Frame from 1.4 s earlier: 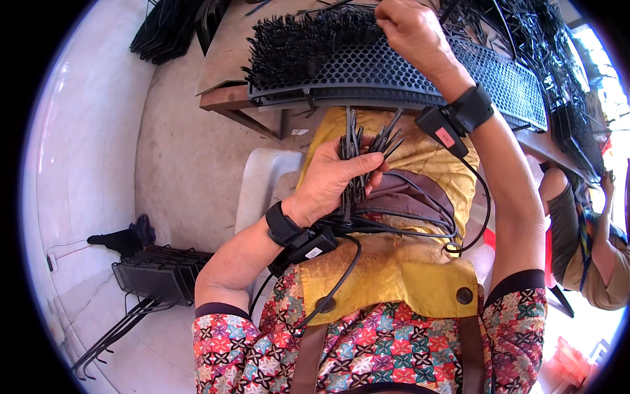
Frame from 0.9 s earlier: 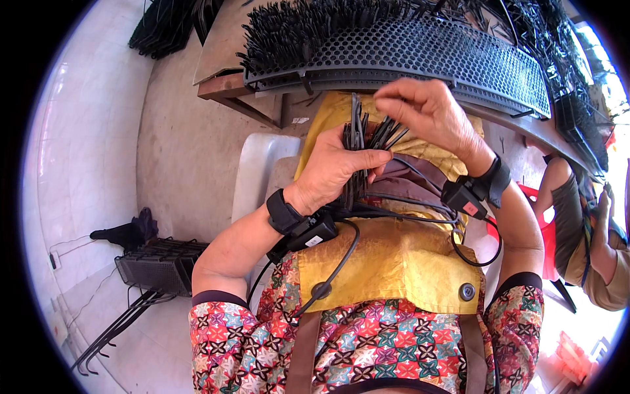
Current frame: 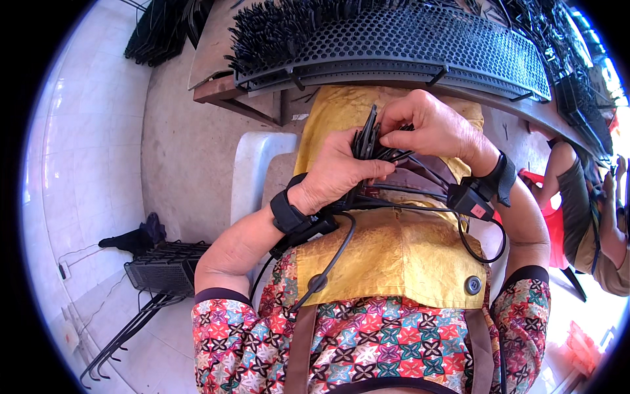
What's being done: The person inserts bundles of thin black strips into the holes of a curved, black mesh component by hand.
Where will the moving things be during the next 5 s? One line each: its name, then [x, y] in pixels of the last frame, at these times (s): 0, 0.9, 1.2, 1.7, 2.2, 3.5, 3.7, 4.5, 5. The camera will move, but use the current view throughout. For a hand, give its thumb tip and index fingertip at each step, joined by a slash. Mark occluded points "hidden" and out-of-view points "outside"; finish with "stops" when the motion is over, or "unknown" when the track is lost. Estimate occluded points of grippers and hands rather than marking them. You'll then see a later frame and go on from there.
bundle of thin black strips: [368, 154] [357, 149] [354, 147] [351, 148] [362, 159] [381, 163] [375, 156] [339, 134] [340, 134]
thin black strip: hidden [408, 2] outside hidden hidden hidden hidden hidden hidden
thin black strip: hidden hidden hidden hidden hidden [385, 125] [388, 90] outside hidden
left hand: [390, 165]/[391, 153] [366, 130]/[374, 125] [364, 127]/[370, 121] [362, 127]/[368, 120] [380, 151]/[386, 138] [397, 180]/[397, 164] [393, 169]/[390, 158] [356, 120]/[353, 116] [357, 125]/[355, 111]
right hand: [389, 142]/[388, 138] outside outside outside [379, 113]/[375, 107] [399, 100]/[392, 102] [424, 53]/[415, 55] outside outside

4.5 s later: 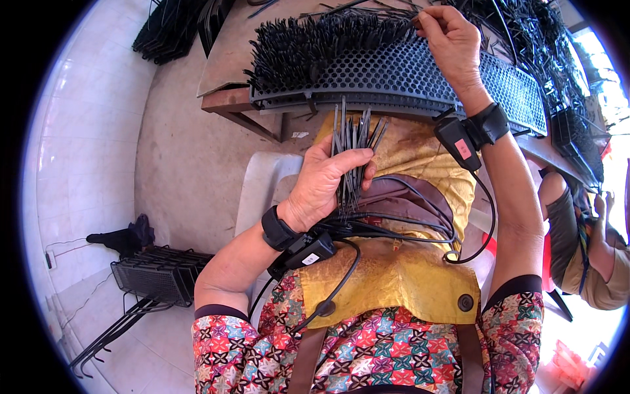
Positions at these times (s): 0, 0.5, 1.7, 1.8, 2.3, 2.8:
bundle of thin black strips: [350, 164] [351, 163] [366, 167] [369, 169] [372, 175] [370, 175]
left hand: [369, 151]/[366, 146] [368, 156]/[367, 141] [387, 176]/[384, 153] [389, 179]/[386, 152] [393, 191]/[393, 165] [393, 196]/[392, 178]
right hand: [420, 16]/[422, 19] [397, 18]/[403, 20] [374, 136]/[373, 128] [382, 137]/[378, 129] [399, 148]/[390, 139] [406, 190]/[394, 151]

